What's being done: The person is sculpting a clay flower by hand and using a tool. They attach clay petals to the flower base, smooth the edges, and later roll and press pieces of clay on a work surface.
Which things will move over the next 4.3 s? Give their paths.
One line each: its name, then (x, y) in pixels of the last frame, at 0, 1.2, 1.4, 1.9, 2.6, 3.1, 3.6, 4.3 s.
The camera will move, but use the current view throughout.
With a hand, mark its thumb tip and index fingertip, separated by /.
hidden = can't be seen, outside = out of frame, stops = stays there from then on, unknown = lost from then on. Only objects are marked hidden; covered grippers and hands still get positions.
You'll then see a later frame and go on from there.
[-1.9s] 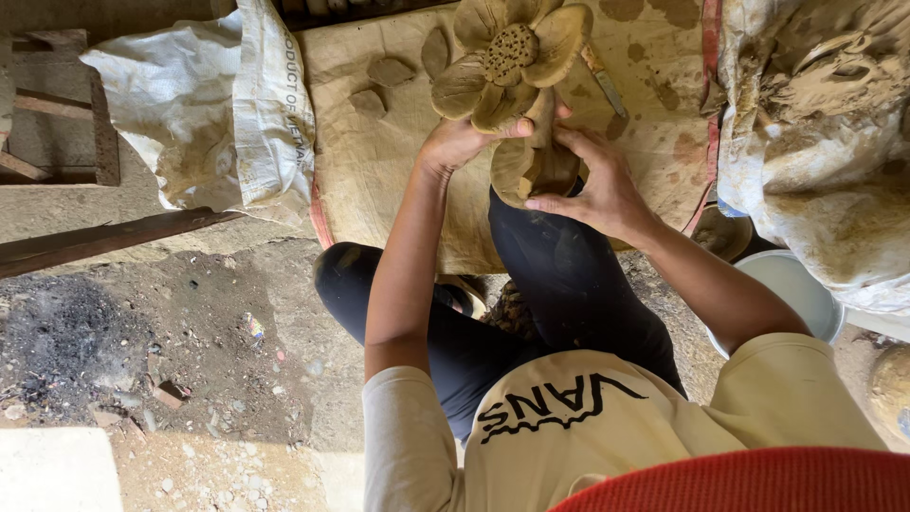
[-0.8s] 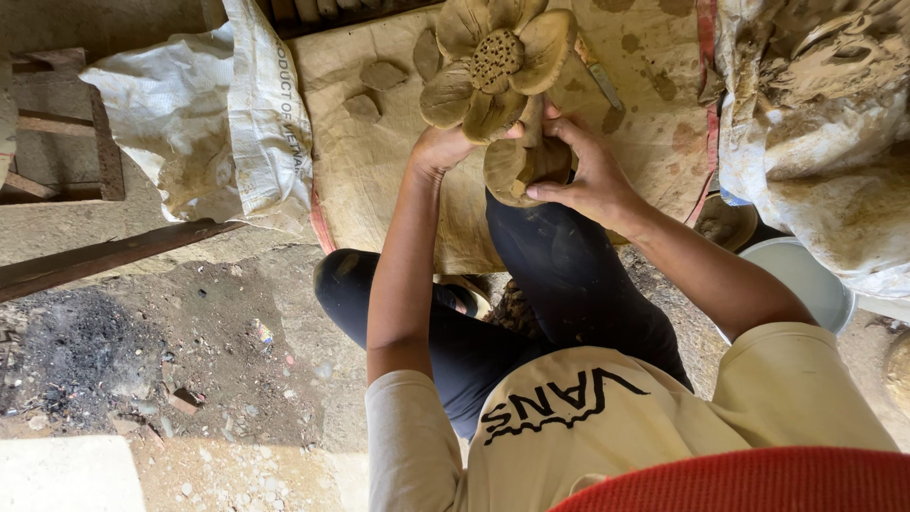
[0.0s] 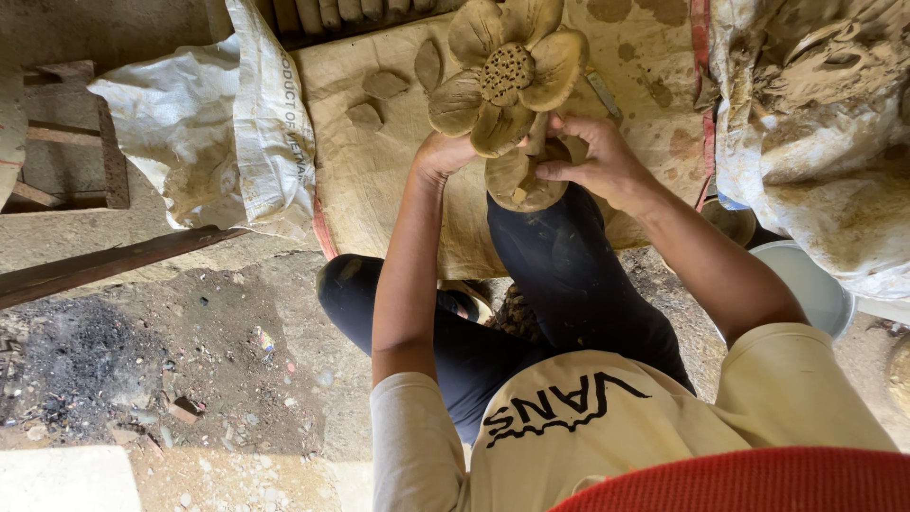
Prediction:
clay flower sculpture: (513, 102) (508, 98) (508, 102) (506, 98) (511, 111) (518, 104) (515, 102) (510, 83)
left hand: (517, 140)/(516, 112) (511, 127)/(523, 99) (507, 123)/(519, 98) (517, 142)/(536, 109) (506, 144)/(510, 124) (511, 137)/(510, 107) (514, 138)/(481, 90) (522, 113)/(496, 100)
right hand: (537, 176)/(538, 136) (533, 192)/(532, 125) (538, 197)/(534, 131) (522, 195)/(525, 134) (546, 189)/(550, 147) (555, 164)/(558, 127) (547, 200)/(553, 166) (553, 150)/(569, 81)

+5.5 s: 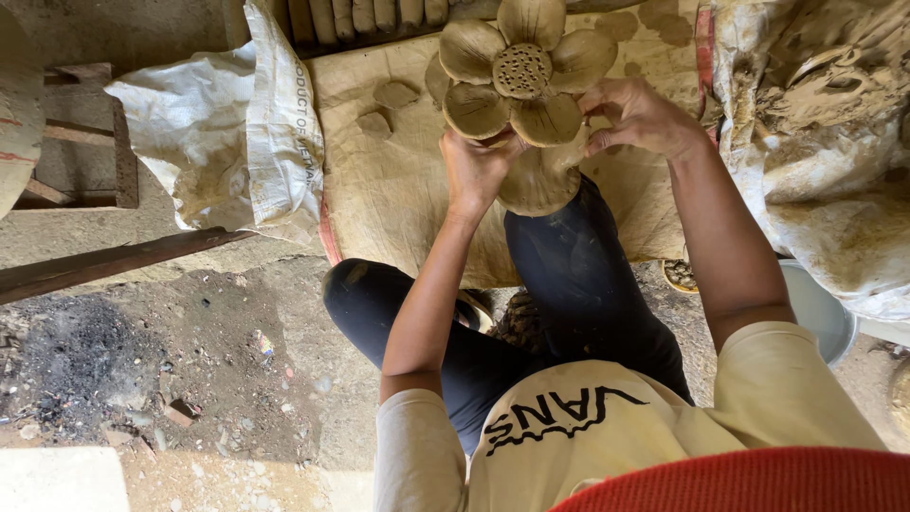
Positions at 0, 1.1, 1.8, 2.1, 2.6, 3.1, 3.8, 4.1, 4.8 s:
clay flower sculpture: (528, 98) (542, 107) (570, 112) (559, 112) (509, 105) (505, 111) (526, 116) stops
left hand: (529, 132)/(511, 113) (524, 135)/(519, 112) (544, 133)/(546, 101) (534, 135)/(536, 107) (504, 134)/(489, 100) (493, 137)/(480, 108) (508, 137)/(497, 111) (508, 140)/(500, 116) (508, 148)/(504, 125)
right hand: (581, 148)/(570, 122) (574, 233)/(552, 201) (527, 253)/(524, 198) (530, 249)/(522, 212) (547, 216)/(607, 154) (565, 200)/(591, 146) (580, 204)/(589, 187) (624, 172)/(628, 176) (609, 210)/(592, 201)

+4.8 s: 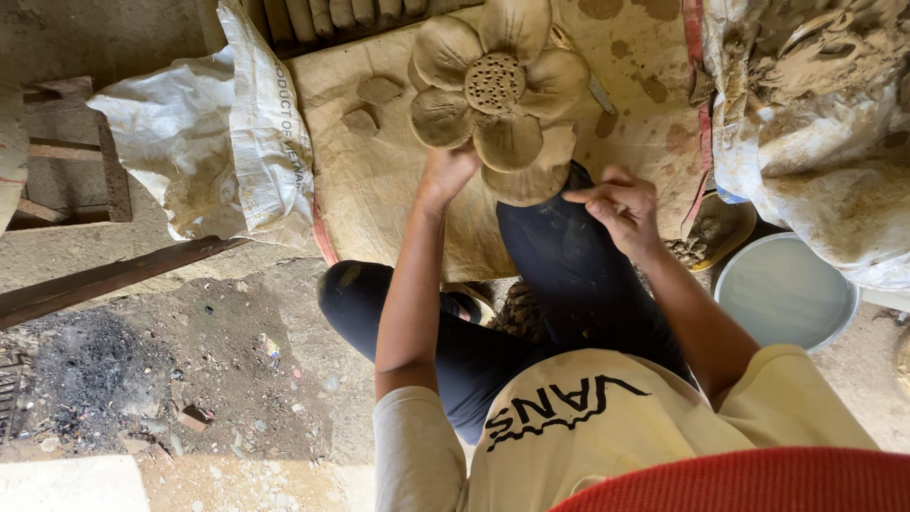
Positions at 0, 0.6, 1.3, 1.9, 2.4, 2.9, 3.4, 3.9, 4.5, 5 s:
clay flower sculpture: (505, 105) (483, 114) (487, 121) (444, 132) (456, 111) (464, 101) (470, 107) stops
left hand: (494, 135)/(489, 111) (487, 135)/(522, 100) (472, 106)/(516, 103) (444, 143)/(462, 110) (462, 137)/(477, 98) (472, 128)/(491, 92) (467, 122)/(488, 87) (469, 122)/(489, 88) (472, 127)/(493, 90) (473, 129)/(494, 92)
right hand: (598, 193)/(582, 184) (527, 221)/(557, 147) (534, 145)/(574, 94) (624, 162)/(617, 151) (688, 122)/(685, 113) (808, 57)/(819, 47) (513, 231)/(504, 209) (508, 228)/(498, 200) (506, 241)/(499, 167) (500, 234)/(504, 166)

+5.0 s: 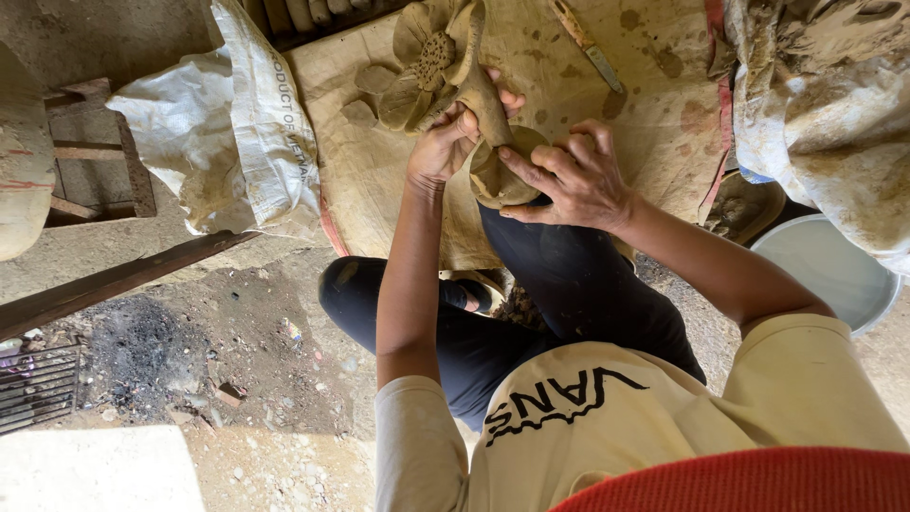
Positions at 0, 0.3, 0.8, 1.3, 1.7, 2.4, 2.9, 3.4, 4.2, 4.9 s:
left hand: (472, 114)/(495, 72) (471, 113)/(492, 71) (470, 115)/(492, 75) (469, 115)/(494, 74) (472, 127)/(495, 81) (489, 116)/(456, 89) (490, 119)/(469, 103) (488, 125)/(469, 107) (492, 122)/(460, 87) (476, 134)/(470, 105)
right hand: (505, 224)/(506, 153) (505, 220)/(512, 165) (505, 222)/(516, 184) (503, 220)/(511, 187) (520, 224)/(519, 186) (568, 165)/(573, 142) (522, 132)/(532, 83) (514, 105)/(538, 71) (554, 151)/(533, 91) (573, 13)/(578, 9)

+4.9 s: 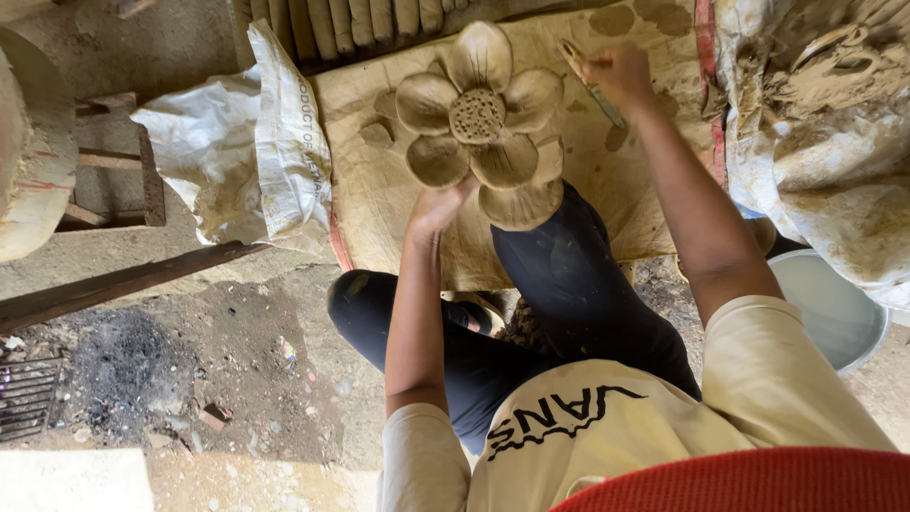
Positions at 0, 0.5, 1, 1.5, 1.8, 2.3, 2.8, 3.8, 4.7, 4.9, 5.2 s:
clay flower sculpture: (488, 132) (484, 137) (472, 116) (472, 124) (462, 120) (491, 129) (490, 140) (493, 141) stops
wooden-handled knife: (589, 81) (603, 60) (871, 283) (763, 316) (757, 328) (779, 236) (695, 188) (606, 235) (579, 227) (577, 229) (575, 241)
left hand: (488, 169)/(482, 143) (493, 174)/(486, 148) (496, 162)/(487, 138) (500, 168)/(492, 144) (497, 165)/(486, 134) (504, 166)/(498, 141) (506, 178)/(503, 149) (510, 180)/(506, 151) stops
right hand: (576, 66)/(581, 62) (600, 86)/(613, 71) (870, 272)/(866, 274) (746, 320)/(757, 298) (733, 332)/(749, 312) (775, 227)/(786, 224) (735, 182)/(729, 173) (604, 251)/(630, 251) (573, 240)/(582, 243) (572, 242)/(578, 245) (566, 251)/(572, 252)

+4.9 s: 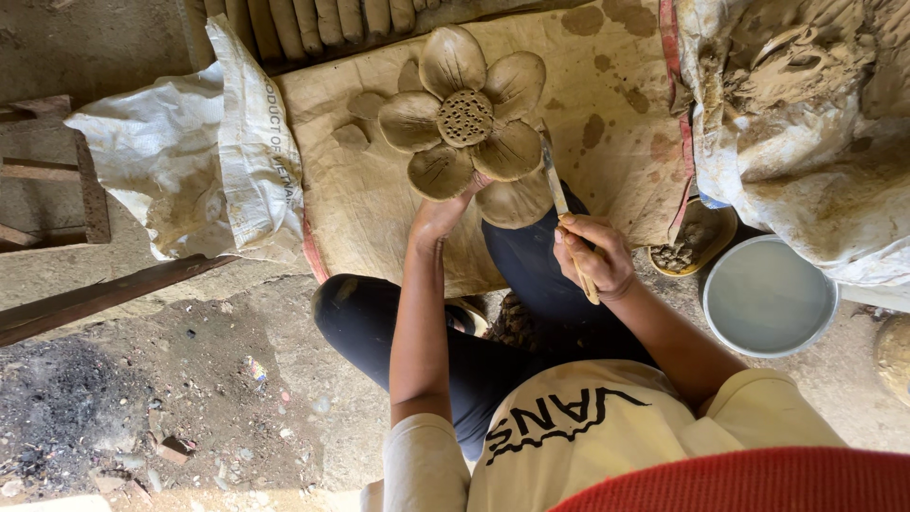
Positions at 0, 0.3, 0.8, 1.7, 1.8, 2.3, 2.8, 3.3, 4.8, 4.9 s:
wooden-handled knife: (566, 218) (563, 230) (559, 250) (579, 225) (580, 227) (575, 233) (572, 238) (589, 219) (569, 234) (574, 228)
right hand: (557, 231)/(565, 234) (551, 241)/(559, 241) (547, 260)/(561, 268) (561, 240)/(576, 242) (564, 242)/(580, 245) (561, 246)/(573, 244) (564, 250)/(576, 252) (568, 230)/(598, 236) (545, 236)/(570, 252) (551, 234)/(577, 249)

